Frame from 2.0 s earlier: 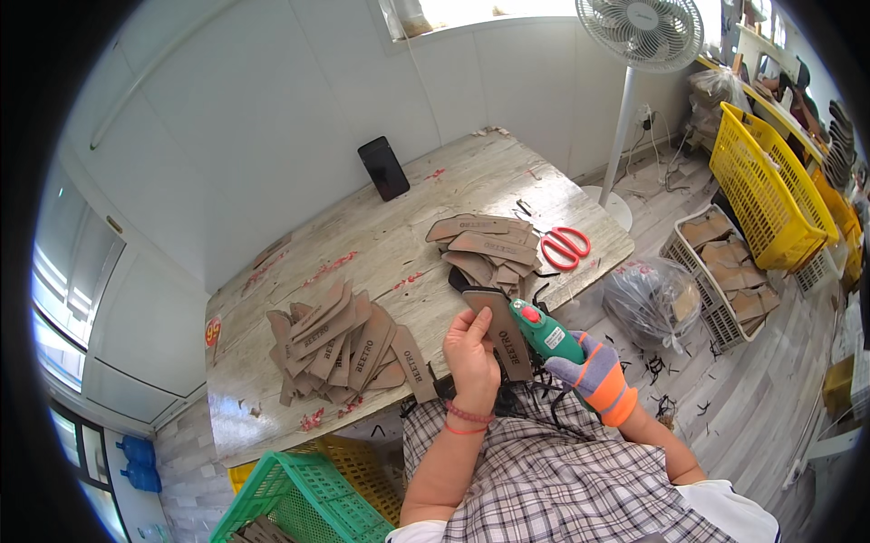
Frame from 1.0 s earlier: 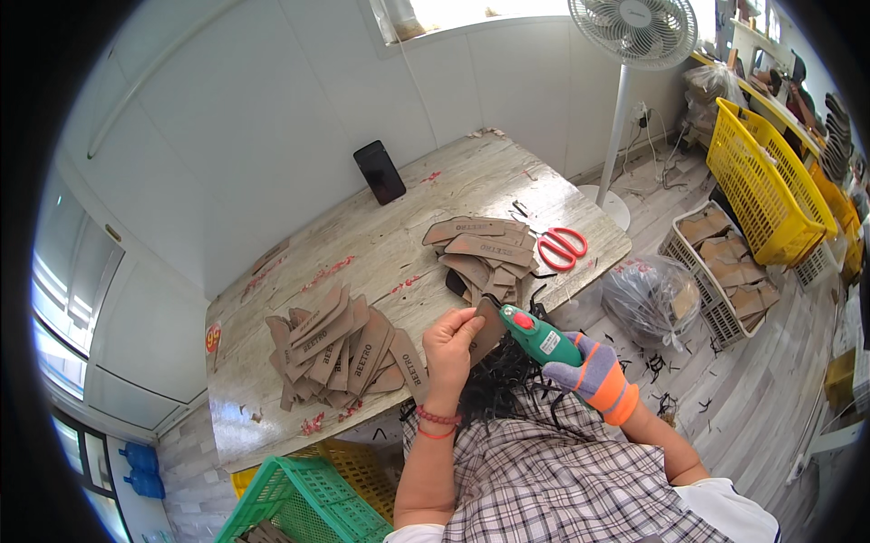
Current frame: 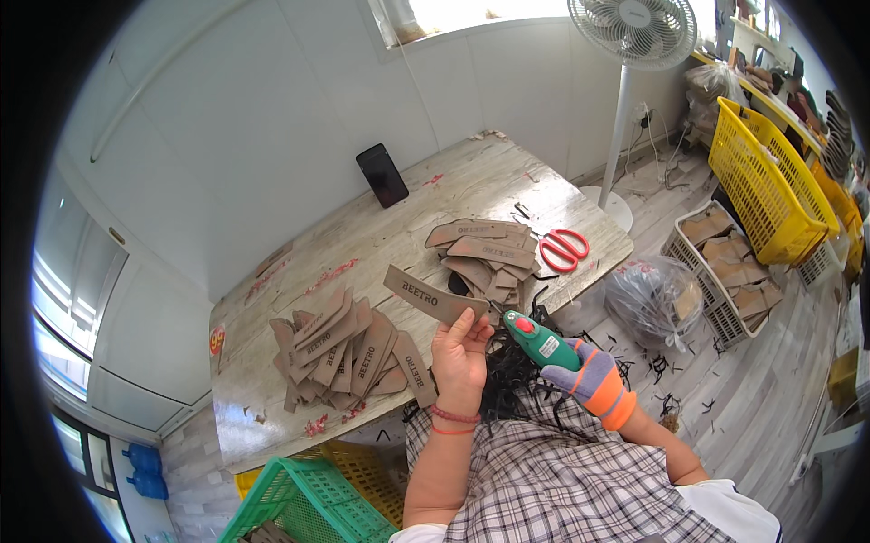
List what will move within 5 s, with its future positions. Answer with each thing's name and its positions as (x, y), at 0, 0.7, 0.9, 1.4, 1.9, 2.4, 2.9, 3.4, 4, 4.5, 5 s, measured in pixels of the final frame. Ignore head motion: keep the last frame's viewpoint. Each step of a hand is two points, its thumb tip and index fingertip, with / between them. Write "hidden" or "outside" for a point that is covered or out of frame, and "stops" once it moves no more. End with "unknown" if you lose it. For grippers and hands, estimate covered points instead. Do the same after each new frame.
green electric scissors: (540, 341) (538, 338) (548, 339) (558, 336) (534, 333) stops
brown BEETRO fabric piece: (432, 297) (416, 296) (310, 312) hidden hidden hidden hidden hidden hidden hidden hidden
brown BEETRO fabric piece: (491, 250) (491, 250) (491, 250) (493, 250) (457, 306) (485, 328) (480, 340) (470, 333) (448, 319) (423, 300) (426, 299)
left hand: (467, 313)/(463, 309) (447, 312)/(442, 306) (357, 288)/(361, 287) (466, 255)/(443, 255) (426, 288)/(423, 284) (454, 300)/(454, 302) (466, 309)/(468, 304) (466, 311)/(468, 310) (434, 295)/(433, 300) (457, 311)/(456, 309) (471, 313)/(471, 311)
right hand: (541, 374)/(555, 350) (543, 372)/(554, 350) (552, 370)/(560, 350) (561, 365)/(569, 349) (536, 366)/(548, 336) stops

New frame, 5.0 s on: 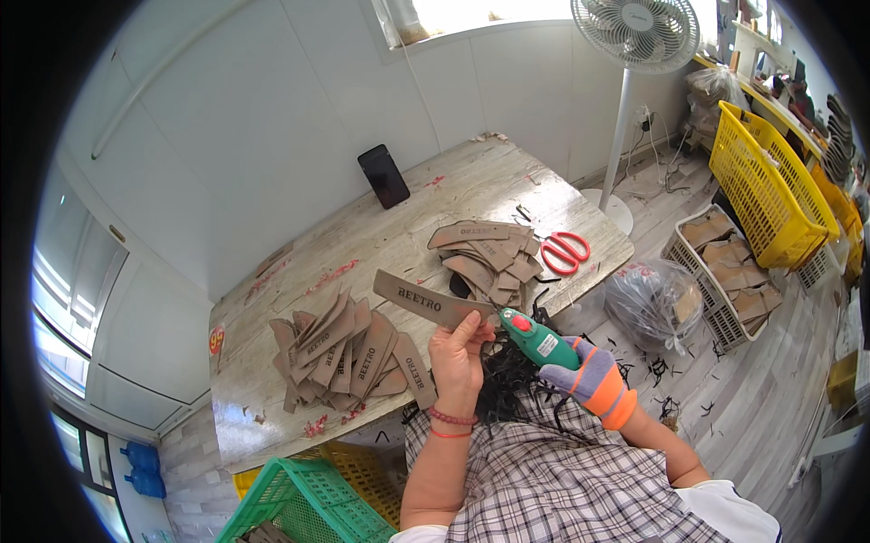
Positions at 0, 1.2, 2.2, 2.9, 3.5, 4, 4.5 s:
brown BEETRO fabric piece: (428, 300) (326, 319) stops
brown BEETRO fabric piece: hidden (469, 273) (474, 317) (491, 336) (479, 326) (489, 335) (473, 335)
left hand: (473, 315)/(472, 313) (454, 266)/(443, 267) (443, 304)/(441, 305) (470, 312)/(471, 307) (465, 309)/(464, 302) (482, 320)/(482, 314) (472, 321)/(472, 318)

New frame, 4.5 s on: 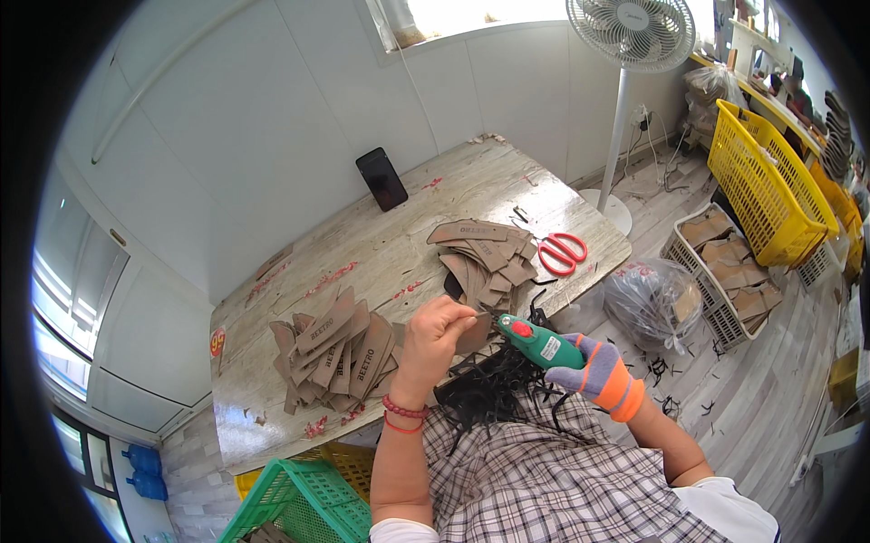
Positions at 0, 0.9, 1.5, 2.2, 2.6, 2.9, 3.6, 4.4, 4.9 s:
green electric scissors: (540, 343) (568, 344) (570, 344) (553, 337) (539, 337) stops
pile of brown fabric pieces: (484, 259) (494, 263) (481, 312) (476, 321) stops
brown BEETRO fabric piece: hidden hidden (469, 280) (464, 272) (472, 310) (483, 320) (481, 336) (489, 340) (404, 304)
left hand: (469, 322)/(469, 319) (511, 243)/(495, 226) (458, 281)/(421, 263) (441, 270)/(423, 262) (432, 290)/(432, 291) (450, 301)/(449, 303) (466, 307)/(469, 303) (485, 324)/(483, 321) (424, 313)/(424, 314)
right hand: (545, 377)/(551, 348) (570, 371)/(574, 357) (571, 370)/(577, 359) (553, 366)/(562, 348) (541, 372)/(553, 341) stops

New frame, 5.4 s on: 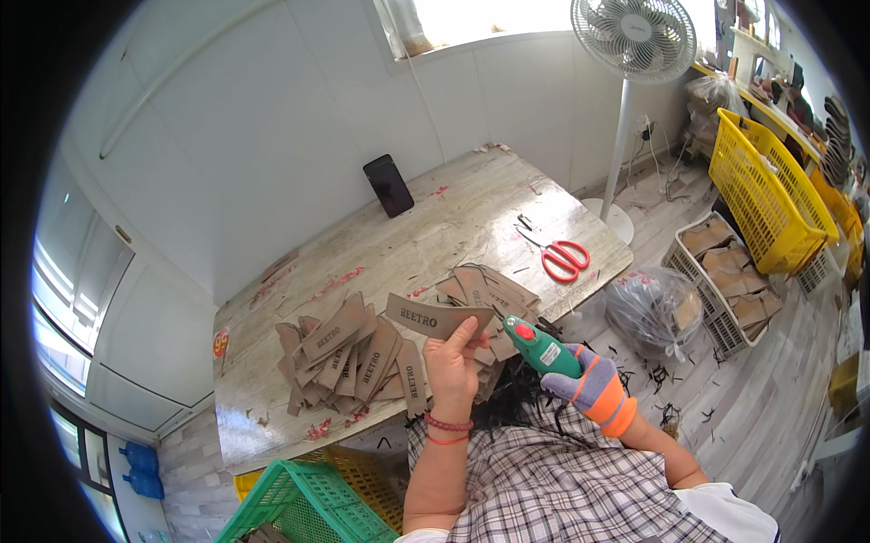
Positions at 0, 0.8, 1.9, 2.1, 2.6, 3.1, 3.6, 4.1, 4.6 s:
green electric scissors: (541, 349) (552, 348) (542, 337) (546, 335) (549, 335) (546, 338) (553, 330) (544, 344) (544, 347)
brown BEETRO fabric piece: (435, 319) (333, 337) hidden hidden hidden hidden hidden hidden hidden
brown BEETRO fabric piece: (474, 291) (474, 291) (493, 313) (500, 316) (495, 334) (489, 324) (447, 318) (432, 317) (435, 312)
left hand: (470, 320)/(469, 317) (367, 297)/(372, 300) (464, 291)/(462, 292) (473, 298)/(469, 299) (480, 309)/(477, 305) (479, 313)/(479, 305) (434, 292)/(433, 294) (467, 318)/(465, 313) (472, 321)/(475, 317)
right hand: (542, 381)/(553, 353) (557, 379)/(563, 358) (543, 367)/(553, 345) (546, 365)/(555, 343) (551, 367)/(558, 344) (549, 372)/(556, 347) (555, 364)/(563, 340) (547, 375)/(557, 353) (547, 380)/(555, 355)

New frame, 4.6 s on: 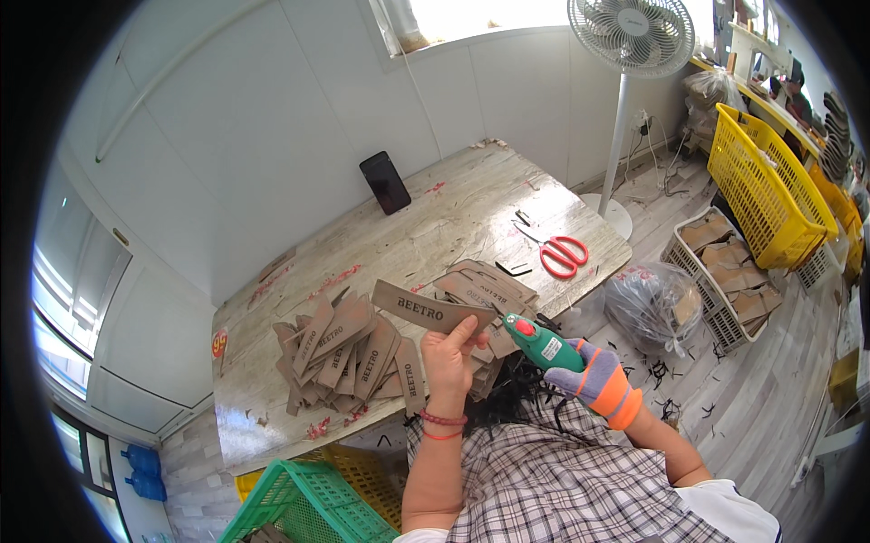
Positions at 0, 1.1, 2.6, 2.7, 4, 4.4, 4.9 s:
brown BEETRO fabric piece: hidden hidden (486, 317) (486, 318) (480, 322) (489, 334) (479, 335)
left hand: (470, 318)/(472, 314) (465, 333)/(466, 332) (453, 288)/(454, 287) (453, 289)/(454, 288) (469, 306)/(474, 301) (486, 320)/(488, 314) (479, 322)/(479, 317)

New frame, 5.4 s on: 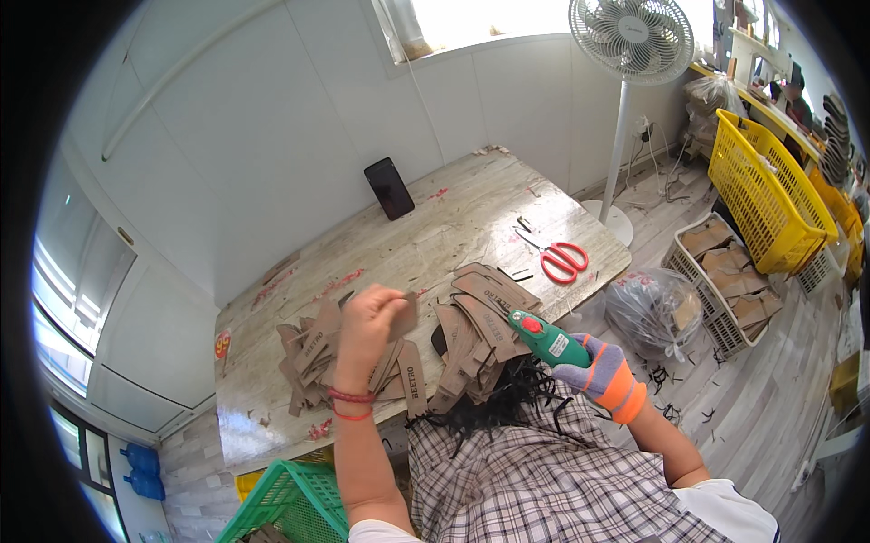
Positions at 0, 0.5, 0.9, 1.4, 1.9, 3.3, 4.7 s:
green electric scissors: (548, 339) (566, 343) (557, 328) (544, 339) (548, 336) (551, 338) (546, 352)
brown BEETRO fabric piece: (489, 296) (491, 298) (483, 293) (493, 318) (499, 337) (431, 263) (430, 290)
left hand: (403, 304)/(403, 303) (478, 292)/(450, 285) (453, 275)/(453, 273) (465, 297)/(465, 296) (482, 310)/(483, 307) (417, 310)/(420, 311) (473, 317)/(474, 312)
right hand: (551, 374)/(557, 346) (568, 370)/(574, 353) (554, 358)/(567, 336) (545, 371)/(552, 346) (552, 370)/(558, 343) (554, 369)/(560, 347) (550, 386)/(560, 356)

